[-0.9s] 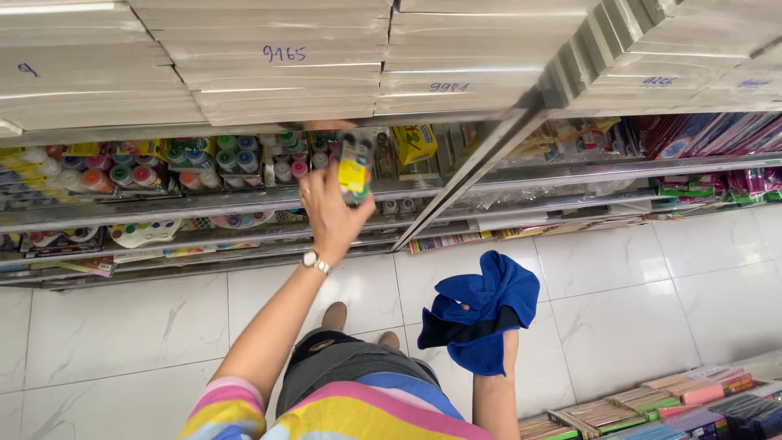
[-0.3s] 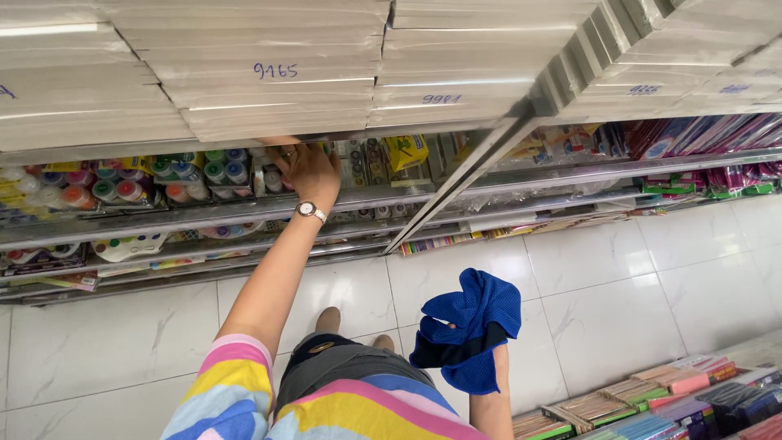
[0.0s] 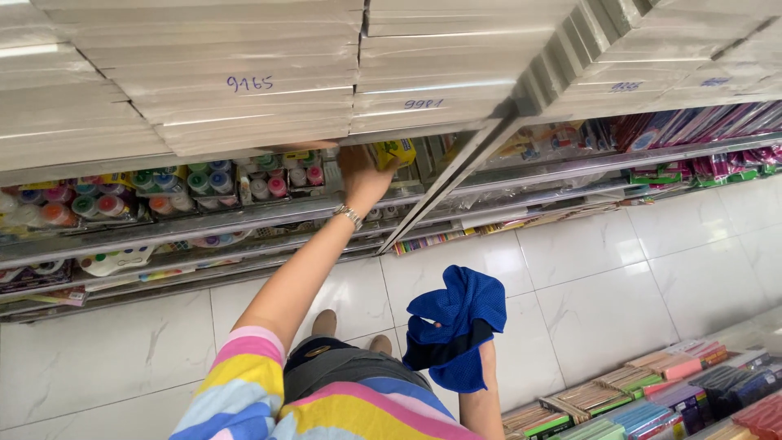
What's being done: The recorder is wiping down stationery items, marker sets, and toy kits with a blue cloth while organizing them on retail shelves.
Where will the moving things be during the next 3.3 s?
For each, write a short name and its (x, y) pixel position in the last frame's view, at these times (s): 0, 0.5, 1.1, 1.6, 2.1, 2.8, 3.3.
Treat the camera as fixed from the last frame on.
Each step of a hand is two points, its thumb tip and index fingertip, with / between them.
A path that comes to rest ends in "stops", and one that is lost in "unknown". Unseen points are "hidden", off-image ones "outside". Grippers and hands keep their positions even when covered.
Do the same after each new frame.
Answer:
blue cloth: (457, 326) (463, 348) (469, 291) (440, 233) (485, 275) (459, 297) (445, 328)
yellow cartoon-printed box: (393, 153) (389, 151) (381, 232) (396, 308) (439, 298) (412, 278) (359, 172)
left hand: (394, 158)/(356, 135) (404, 157)/(364, 142) (361, 286)/(340, 231) (386, 349)/(369, 291) (418, 363)/(398, 293) (398, 333)/(379, 276) (383, 193)/(342, 169)
right hand: (464, 292)/(441, 289) (478, 335)/(459, 331) (450, 297)/(448, 282) (415, 265)/(433, 228) (478, 289)/(460, 260) (470, 278)/(443, 257) (467, 304)/(441, 291)

